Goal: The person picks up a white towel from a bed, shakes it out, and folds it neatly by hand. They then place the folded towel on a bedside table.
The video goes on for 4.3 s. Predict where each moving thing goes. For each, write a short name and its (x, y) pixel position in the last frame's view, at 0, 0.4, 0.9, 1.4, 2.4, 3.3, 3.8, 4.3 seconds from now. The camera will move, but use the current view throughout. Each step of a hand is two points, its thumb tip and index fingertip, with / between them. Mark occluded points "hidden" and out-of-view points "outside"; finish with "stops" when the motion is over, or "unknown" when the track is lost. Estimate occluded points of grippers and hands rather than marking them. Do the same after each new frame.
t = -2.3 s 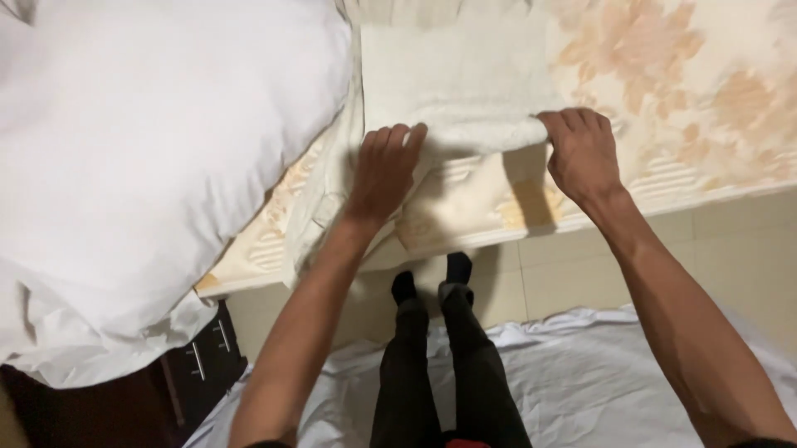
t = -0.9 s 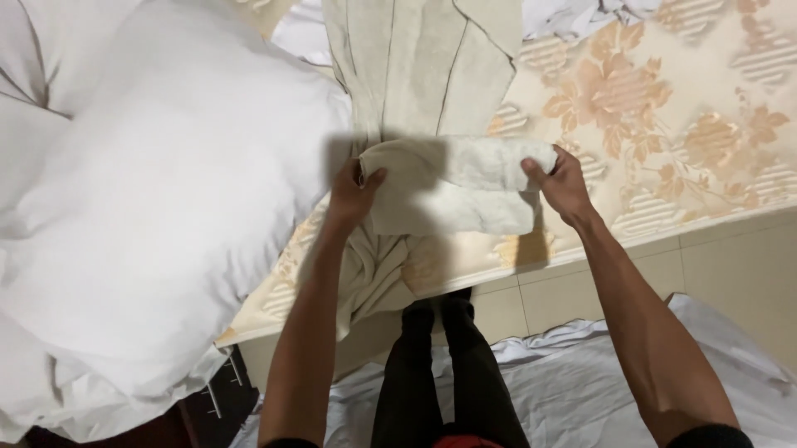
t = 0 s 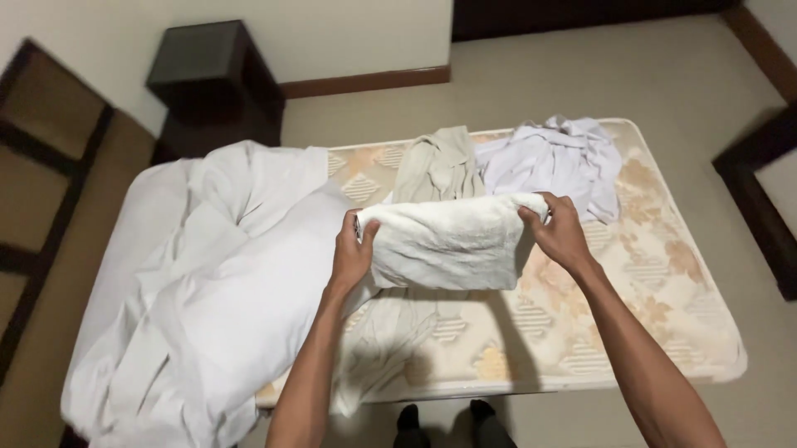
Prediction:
white folded towel: (448, 241) (444, 256) (420, 325) (387, 371) (461, 382) outside outside outside
left hand: (375, 220)/(368, 212) (361, 264)/(345, 249) (337, 354)/(339, 330) (285, 407)/(294, 370) outside/(372, 423) outside (741, 434)/(743, 404) outside
right hand: (522, 212)/(530, 199) (522, 219)/(524, 204) (493, 274)/(478, 265) (462, 312)/(434, 300) (511, 283)/(478, 286) (715, 341)/(692, 350) outside outside

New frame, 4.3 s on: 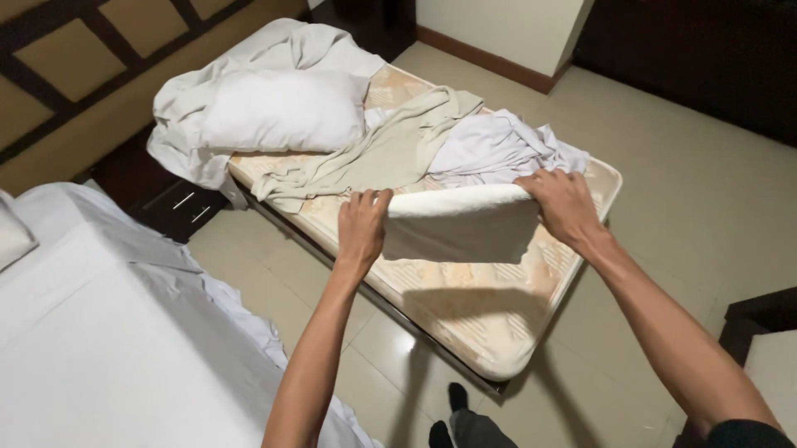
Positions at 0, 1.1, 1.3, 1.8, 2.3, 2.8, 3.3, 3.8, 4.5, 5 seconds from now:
white folded towel: (460, 223) (714, 148) (727, 128) (762, 46) outside outside outside outside outside outside
left hand: (371, 213)/(385, 192) (617, 129)/(642, 104) (635, 101)/(659, 76) (681, 25)/(708, 3) outside outside outside outside outside outside
right hand: (540, 209)/(517, 182) outside/(794, 97) outside outside outside outside outside outside outside outside

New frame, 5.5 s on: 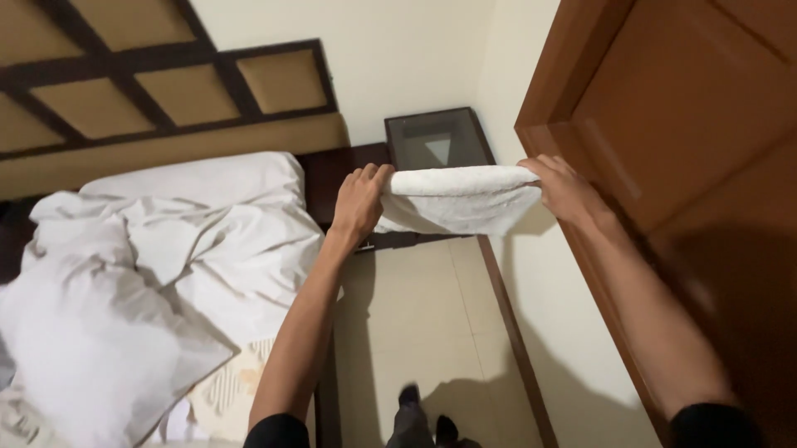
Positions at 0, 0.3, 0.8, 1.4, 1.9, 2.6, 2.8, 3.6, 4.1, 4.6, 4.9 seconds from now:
white folded towel: (457, 200) (447, 156) (449, 87) (455, 104) (457, 114) (450, 131) (449, 136) (446, 133) (449, 130) (454, 134) (455, 135)
left hand: (374, 193)/(391, 171) (374, 143)/(389, 123) (392, 97)/(403, 82) (412, 120)/(416, 111) (415, 124)/(419, 118) (414, 126)/(417, 121) (413, 130)/(415, 124) (412, 130)/(410, 120) (431, 120)/(426, 111) (433, 123)/(422, 118) (431, 122)/(419, 121)
right hand: (543, 186)/(520, 167) (510, 140)/(502, 126) (510, 86)/(497, 70) (498, 105)/(487, 98) (497, 111)/(485, 103) (483, 114)/(477, 112) (477, 118)/(473, 114) (468, 114)/(469, 103) (455, 123)/(459, 107) (461, 122)/(466, 109) (463, 120)/(468, 113)

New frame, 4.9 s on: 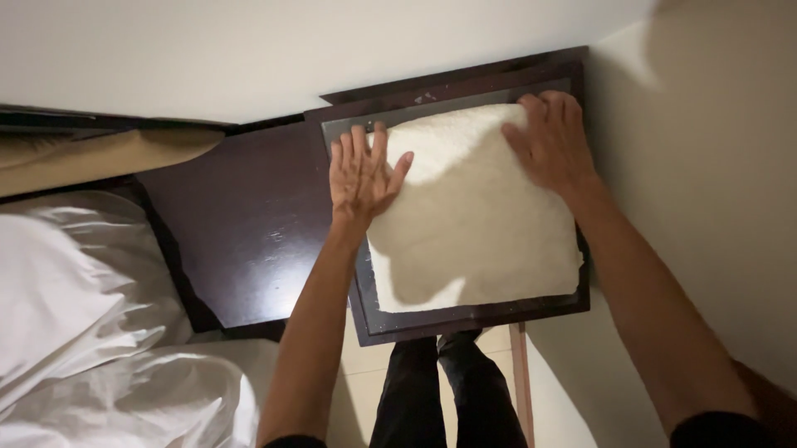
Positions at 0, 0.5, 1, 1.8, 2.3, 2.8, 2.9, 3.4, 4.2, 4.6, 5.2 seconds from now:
white folded towel: (472, 209) (489, 208) (489, 208) (489, 208) (489, 208) (489, 208) (489, 208) (489, 208) (489, 208) (489, 208) (472, 227)
left hand: (409, 151)/(375, 124) (419, 148)/(384, 117) (410, 142)/(382, 103) (465, 158)/(459, 112) (502, 163)/(492, 117) (484, 189)/(466, 147) (475, 190)/(460, 147) (489, 244)/(471, 204) (497, 280)/(508, 249) (555, 260)/(588, 243) (559, 265)/(582, 250)
right hand: (505, 130)/(525, 100) (522, 118)/(527, 90) (505, 126)/(523, 84) (469, 149)/(479, 106) (504, 146)/(525, 99) (509, 177)/(528, 129) (522, 179)/(545, 130) (525, 233)/(542, 192) (577, 280)/(602, 255) (572, 275)/(585, 254) (574, 277)/(576, 257)

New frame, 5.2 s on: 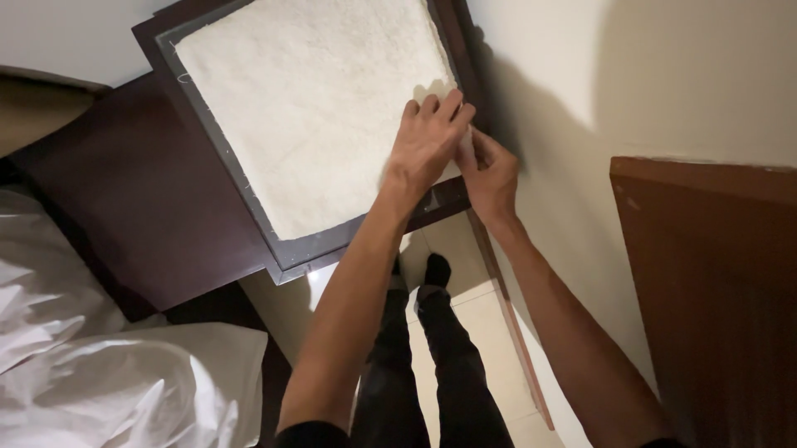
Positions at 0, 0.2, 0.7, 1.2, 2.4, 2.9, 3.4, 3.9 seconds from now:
white folded towel: (326, 102) (324, 102) (322, 103) (352, 91) stops
left hand: (448, 136)/(463, 110) (447, 137)/(462, 114) (443, 158)/(449, 119) (391, 159)/(378, 120) (365, 207)/(313, 166) (308, 214)/(327, 165) (306, 211)/(321, 162) (302, 218)/(315, 162)
right hand: (460, 141)/(463, 122) (457, 145)/(461, 142) (461, 141)/(467, 142) (452, 157)/(446, 123) (394, 206)/(412, 120) (456, 148)/(418, 124) (462, 154)/(421, 119) (449, 170)/(421, 111)

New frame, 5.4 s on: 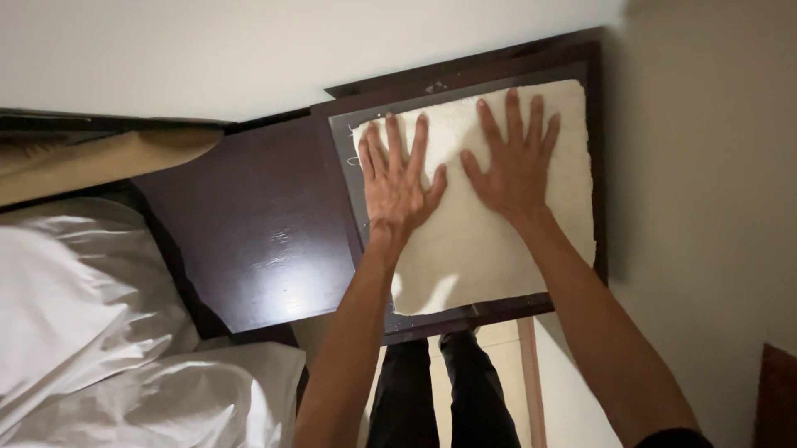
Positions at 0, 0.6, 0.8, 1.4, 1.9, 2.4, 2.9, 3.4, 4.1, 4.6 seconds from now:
left hand: (444, 167)/(420, 116) (444, 166)/(425, 113) (444, 165)/(428, 110) (452, 173)/(449, 122) (474, 211)/(455, 168) (486, 267)/(464, 228) (483, 288)/(459, 248) (433, 318)/(410, 276) outside outside
right hand: (465, 152)/(484, 102) (487, 143)/(515, 90) (487, 143)/(513, 92) (484, 152)/(498, 104) (507, 202)/(521, 160) (513, 256)/(527, 218) (490, 284)/(515, 245) (460, 308)/(506, 267) outside outside

